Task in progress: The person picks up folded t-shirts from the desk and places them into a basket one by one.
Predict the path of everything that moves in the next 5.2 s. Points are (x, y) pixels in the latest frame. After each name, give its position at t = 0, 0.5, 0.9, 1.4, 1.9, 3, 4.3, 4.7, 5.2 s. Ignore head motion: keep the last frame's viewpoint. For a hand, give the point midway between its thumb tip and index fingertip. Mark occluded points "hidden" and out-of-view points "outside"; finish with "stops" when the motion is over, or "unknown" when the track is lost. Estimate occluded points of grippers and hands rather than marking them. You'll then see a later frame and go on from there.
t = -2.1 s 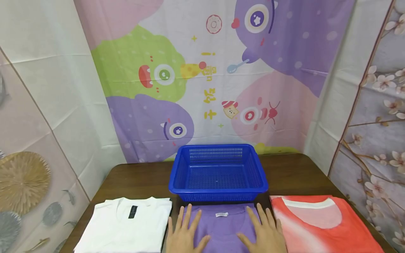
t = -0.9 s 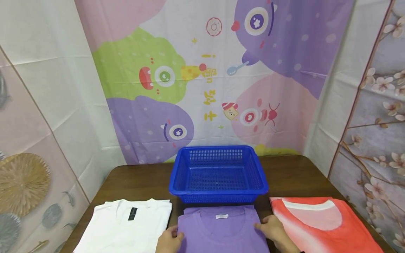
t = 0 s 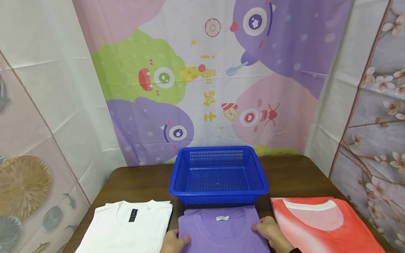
purple folded t-shirt: (223, 236) (223, 236) (223, 236) (223, 236) (224, 236) (223, 234) (223, 232) (223, 230) (222, 226)
left hand: (186, 230) (185, 225) (188, 222) (189, 221) (190, 218) (189, 216) (187, 216) (186, 214) (185, 207)
right hand: (249, 223) (250, 218) (247, 217) (246, 217) (245, 213) (245, 213) (249, 211) (249, 209) (248, 202)

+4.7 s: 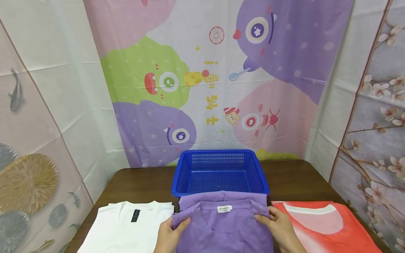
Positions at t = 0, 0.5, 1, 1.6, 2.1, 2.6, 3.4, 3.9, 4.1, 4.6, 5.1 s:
purple folded t-shirt: (225, 231) (224, 226) (223, 217) (222, 201) (220, 189) (219, 177) (222, 164) (222, 159) (223, 160) (222, 168) (222, 173)
left hand: (189, 214) (187, 208) (187, 198) (185, 183) (182, 173) (181, 162) (185, 148) (188, 146) (190, 147) (191, 155) (191, 162)
right hand: (250, 210) (250, 204) (250, 194) (251, 181) (252, 170) (251, 160) (254, 145) (251, 142) (252, 146) (249, 155) (248, 164)

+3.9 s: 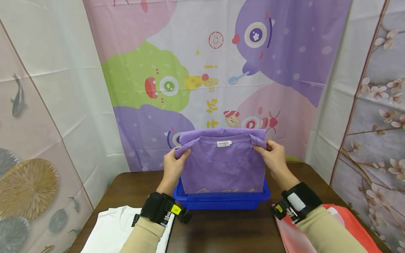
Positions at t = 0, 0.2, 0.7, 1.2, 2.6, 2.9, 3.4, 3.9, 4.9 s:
purple folded t-shirt: (223, 162) (223, 163) (223, 171) (223, 176) (218, 180) (218, 181) (221, 183) stops
left hand: (188, 149) (190, 150) (191, 158) (192, 165) (172, 173) (169, 177) (179, 179) (187, 183) unknown
right hand: (252, 145) (252, 148) (250, 158) (249, 167) (235, 170) (233, 170) (245, 165) (247, 168) (265, 190)

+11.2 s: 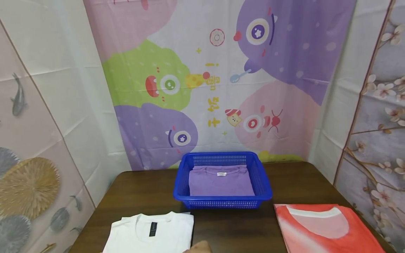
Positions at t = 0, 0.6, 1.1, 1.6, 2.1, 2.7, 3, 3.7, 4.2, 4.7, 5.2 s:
white folded t-shirt: hidden hidden (174, 242) (181, 242) (200, 243) (220, 244) stops

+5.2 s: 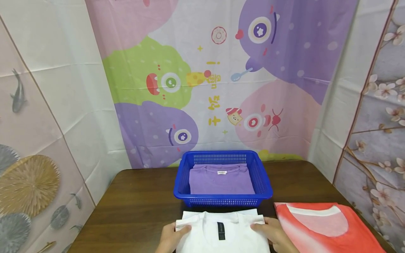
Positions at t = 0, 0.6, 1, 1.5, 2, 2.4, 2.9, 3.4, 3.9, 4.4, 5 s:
white folded t-shirt: (222, 240) (222, 238) (223, 238) (223, 237) (224, 234) (225, 230) (224, 218) (224, 200) (225, 188) (225, 175) (224, 165)
left hand: (186, 221) (186, 220) (186, 221) (186, 221) (187, 218) (188, 214) (188, 202) (186, 186) (187, 175) (187, 162) (187, 153)
right hand: (247, 220) (249, 219) (251, 219) (253, 221) (255, 217) (255, 212) (254, 199) (255, 185) (258, 174) (259, 161) (255, 151)

